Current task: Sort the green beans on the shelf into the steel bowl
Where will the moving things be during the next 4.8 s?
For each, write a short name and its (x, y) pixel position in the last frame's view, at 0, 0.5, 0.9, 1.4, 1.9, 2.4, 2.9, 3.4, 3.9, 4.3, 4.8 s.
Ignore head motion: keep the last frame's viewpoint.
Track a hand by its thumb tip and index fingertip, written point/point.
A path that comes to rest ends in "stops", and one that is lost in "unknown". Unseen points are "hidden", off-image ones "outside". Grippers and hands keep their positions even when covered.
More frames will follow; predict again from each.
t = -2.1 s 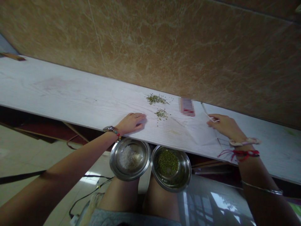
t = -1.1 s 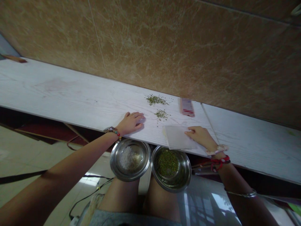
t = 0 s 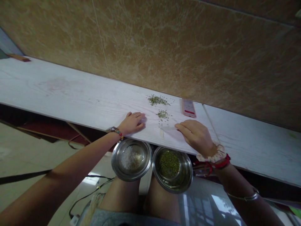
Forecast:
clear plastic scraper sheet: (173, 133) (170, 129) (170, 130) (171, 134) (186, 133) (184, 137) (175, 137) (160, 136) (164, 124) (151, 122) (141, 130)
small heap of white rice grains: (162, 133) (162, 133) (162, 133) (162, 133) (162, 133) (162, 133) (158, 133) (145, 133) (142, 133) (142, 133) (135, 148)
left hand: (143, 124)/(145, 118) (143, 124)/(145, 118) (143, 124)/(145, 118) (142, 123)/(144, 118) (137, 123)/(141, 118) (130, 123)/(134, 117) (123, 119)/(127, 114) stops
right hand: (179, 129)/(173, 128) (177, 125)/(171, 124) (176, 127)/(171, 126) (180, 132)/(174, 129) (192, 122)/(188, 117) (192, 125)/(190, 121) (182, 128)/(180, 125) (166, 126)/(165, 124) (165, 111)/(163, 109) (152, 108)/(148, 106) (141, 118)/(135, 115)

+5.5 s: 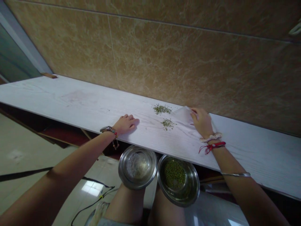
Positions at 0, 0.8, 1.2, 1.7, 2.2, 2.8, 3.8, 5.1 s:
clear plastic scraper sheet: (182, 116) (170, 119) (172, 130) (176, 143) (187, 139) (181, 138) (177, 139) (183, 141)
left hand: (134, 125)/(137, 122) (142, 121)/(145, 117) (142, 121)/(145, 117) (143, 123)/(146, 121) (145, 126)/(147, 121) stops
right hand: (190, 112)/(188, 111) (177, 121)/(171, 120) (179, 132)/(172, 131) (188, 151)/(180, 150) (197, 142)/(188, 138) (191, 142)/(182, 139) (188, 142)/(180, 141) (196, 143)/(187, 141)

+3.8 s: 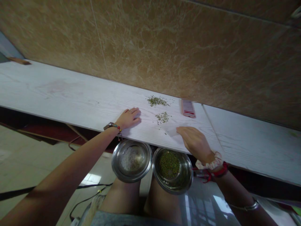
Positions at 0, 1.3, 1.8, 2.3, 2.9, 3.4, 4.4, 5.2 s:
clear plastic scraper sheet: (173, 131) (178, 133) (177, 134) (175, 136) (175, 152) (189, 126) (172, 125) (173, 131)
right hand: (183, 133)/(176, 133) (191, 134)/(182, 133) (190, 137)/(181, 135) (188, 140)/(178, 138) (193, 156)/(181, 156) (198, 126)/(193, 123) (179, 122)/(172, 121) (182, 134)/(174, 133)

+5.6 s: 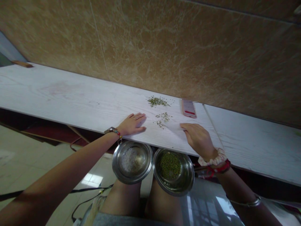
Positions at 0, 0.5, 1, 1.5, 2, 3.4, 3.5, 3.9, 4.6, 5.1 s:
clear plastic scraper sheet: (176, 129) (184, 136) (180, 132) (178, 129) (176, 130) (186, 143) (188, 141) (184, 138) (183, 136) (183, 135)
right hand: (186, 130)/(177, 128) (194, 138)/(185, 135) (192, 137)/(183, 134) (188, 131)/(181, 129) (185, 130)/(178, 129) (202, 145)/(193, 142) (202, 143)/(193, 140) (199, 141)/(189, 138) (195, 138)/(187, 136) (196, 138)/(187, 135)

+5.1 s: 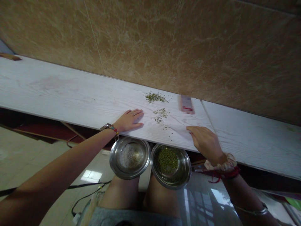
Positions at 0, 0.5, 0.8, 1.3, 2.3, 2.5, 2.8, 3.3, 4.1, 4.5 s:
clear plastic scraper sheet: (181, 131) (183, 135) (183, 137) (178, 128) (178, 135) (182, 132) (178, 133) (179, 133) (178, 131) (177, 136)
right hand: (194, 133)/(185, 131) (196, 136)/(188, 134) (194, 137)/(187, 135) (188, 128)/(179, 127) (191, 137)/(183, 136) (194, 134)/(186, 132) (192, 135)/(182, 133) (191, 134)/(183, 133) (189, 131)/(181, 129) (190, 135)/(182, 135)

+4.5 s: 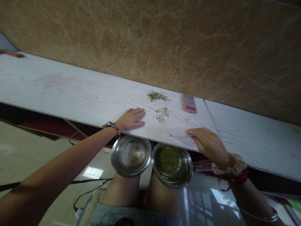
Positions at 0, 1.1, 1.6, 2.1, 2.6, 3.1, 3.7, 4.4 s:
clear plastic scraper sheet: (179, 135) (177, 146) (172, 143) (175, 131) (176, 122) (167, 123) (172, 134) (177, 137)
left hand: (144, 123)/(145, 114) (143, 128)/(148, 124) (143, 126)/(147, 120) (143, 124)/(146, 116) stops
right hand: (192, 134)/(184, 134) (195, 151)/(185, 149) (189, 145)/(179, 144) (187, 130)/(179, 128) (184, 121)/(178, 118) (174, 120)/(167, 120) (188, 140)/(176, 137) (194, 142)/(183, 139)

